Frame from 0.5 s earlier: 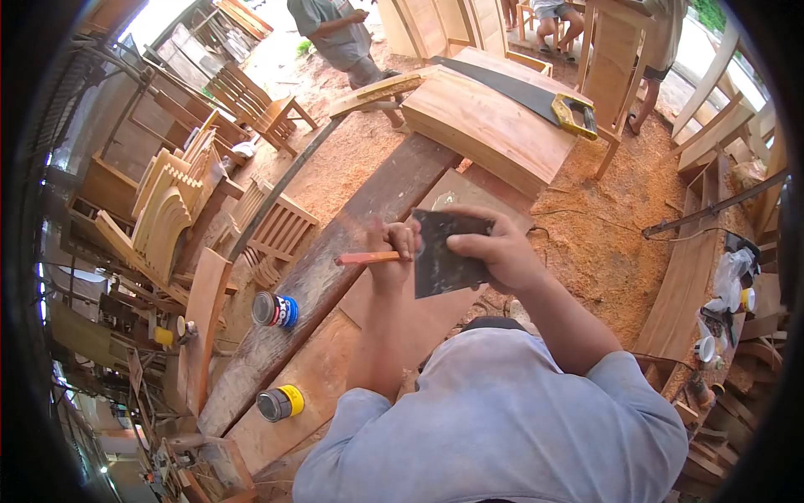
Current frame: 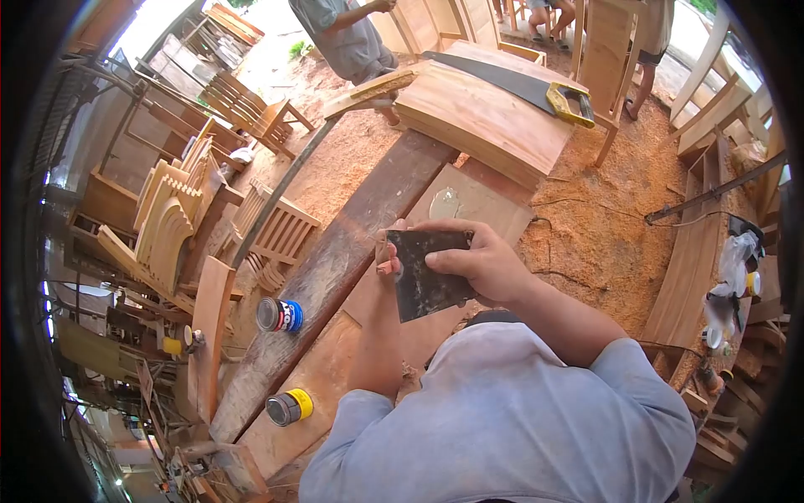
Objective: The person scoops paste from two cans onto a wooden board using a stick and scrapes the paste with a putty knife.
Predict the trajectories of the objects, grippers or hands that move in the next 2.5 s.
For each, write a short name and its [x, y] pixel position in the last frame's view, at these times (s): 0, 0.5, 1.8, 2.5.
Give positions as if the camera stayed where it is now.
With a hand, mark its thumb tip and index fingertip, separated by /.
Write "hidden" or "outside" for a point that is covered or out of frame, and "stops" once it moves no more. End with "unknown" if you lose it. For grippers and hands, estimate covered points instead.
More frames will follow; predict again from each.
black square putty scraper: [431, 270] [429, 267] [424, 279] [385, 310]
thin wooden stick with pink paste: [389, 265] [381, 273] [349, 335] [325, 264]
left hand: [375, 233]/[402, 227] [382, 225]/[402, 237] [316, 322]/[341, 321] [304, 257]/[334, 265]
right hand: [430, 263]/[410, 236] [429, 260]/[416, 236] [435, 290]/[425, 287] [389, 304]/[379, 299]

